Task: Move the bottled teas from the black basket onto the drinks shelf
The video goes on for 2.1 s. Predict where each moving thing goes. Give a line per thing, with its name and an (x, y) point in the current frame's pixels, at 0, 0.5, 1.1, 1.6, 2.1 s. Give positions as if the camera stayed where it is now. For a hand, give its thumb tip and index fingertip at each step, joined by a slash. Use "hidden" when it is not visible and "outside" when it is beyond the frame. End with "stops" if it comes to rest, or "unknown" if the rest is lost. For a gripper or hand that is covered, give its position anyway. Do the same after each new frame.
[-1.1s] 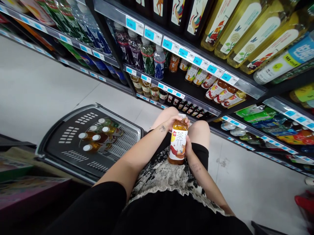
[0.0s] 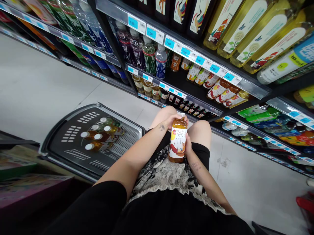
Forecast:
left hand: (181, 118)/(184, 121) (181, 118)/(183, 121) (181, 118)/(185, 120) (181, 118)/(186, 120) (187, 116)/(188, 119)
right hand: (185, 133)/(178, 134) (183, 133)/(178, 132) (185, 132)/(178, 133) (185, 132)/(178, 133) (180, 137)/(179, 134)

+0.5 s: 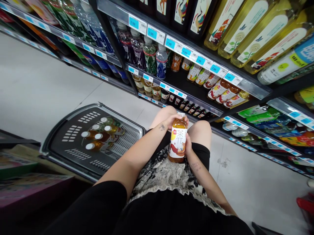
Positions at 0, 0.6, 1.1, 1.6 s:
left hand: (181, 118)/(184, 121) (181, 118)/(186, 120) (182, 118)/(186, 120) (188, 116)/(188, 119)

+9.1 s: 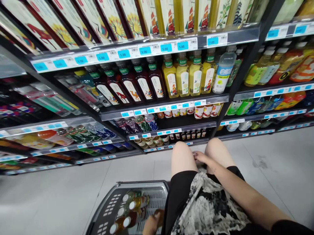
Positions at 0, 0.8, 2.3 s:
yellow tea bottle with green and white label: (158, 217) (186, 175) (194, 166)
left hand: (158, 213)/(159, 218) (169, 166)/(168, 162) (181, 151)/(196, 154)
right hand: (193, 157)/(191, 154) (196, 158)/(184, 173) (196, 157)/(191, 162)

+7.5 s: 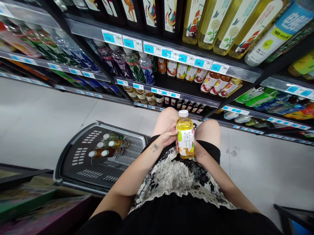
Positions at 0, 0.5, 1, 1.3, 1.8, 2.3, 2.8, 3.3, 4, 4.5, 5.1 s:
yellow tea bottle with green and white label: (185, 135) (185, 135) (185, 135) (185, 135) (185, 135) (185, 135) (185, 135) (185, 135) (181, 133) (178, 139) (199, 86)
left hand: (179, 132)/(183, 121) (179, 132)/(183, 120) (179, 132)/(183, 121) (179, 132)/(183, 120) (179, 132)/(183, 120) (179, 132)/(183, 120) (179, 132)/(183, 120) (179, 132)/(183, 120) (177, 120)/(184, 123) (182, 134)/(175, 125) (200, 94)/(200, 80)
right hand: (192, 131)/(176, 143) (192, 130)/(175, 143) (192, 130)/(176, 142) (192, 130)/(176, 142) (192, 132)/(176, 142) (192, 130)/(177, 142) (192, 131)/(177, 143) (190, 130)/(176, 142) (180, 138)/(175, 137) (176, 131)/(171, 137) (173, 132)/(175, 133)

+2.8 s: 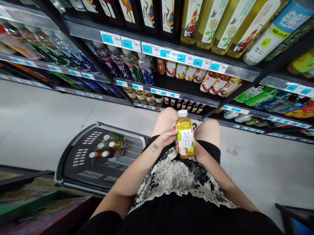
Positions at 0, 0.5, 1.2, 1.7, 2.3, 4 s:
yellow tea bottle with green and white label: (184, 135) (185, 135) (181, 133) (177, 139) (199, 86) (199, 80)
left hand: (178, 132)/(182, 120) (178, 132)/(182, 120) (176, 120)/(184, 123) (181, 134)/(175, 125) (199, 94)/(199, 80) (192, 101)/(187, 87)
right hand: (191, 131)/(177, 143) (189, 130)/(176, 142) (179, 138)/(175, 137) (176, 131)/(171, 137) (173, 132)/(175, 133) (176, 130)/(178, 132)

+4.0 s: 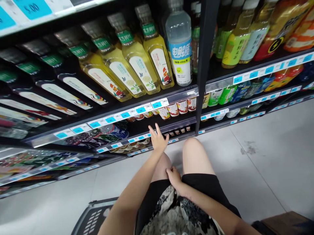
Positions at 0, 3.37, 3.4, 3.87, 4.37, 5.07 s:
amber tea bottle with red and white label: hidden outside outside outside (156, 194) (162, 188)
left hand: (167, 133)/(155, 125) outside/(143, 228) outside/(142, 227) outside (133, 175)/(139, 174) (149, 166)/(159, 164)
right hand: (169, 169)/(170, 172) (165, 173)/(166, 176) (165, 172)/(166, 176) (167, 166)/(157, 178) (168, 174)/(160, 196) (169, 173)/(159, 182)

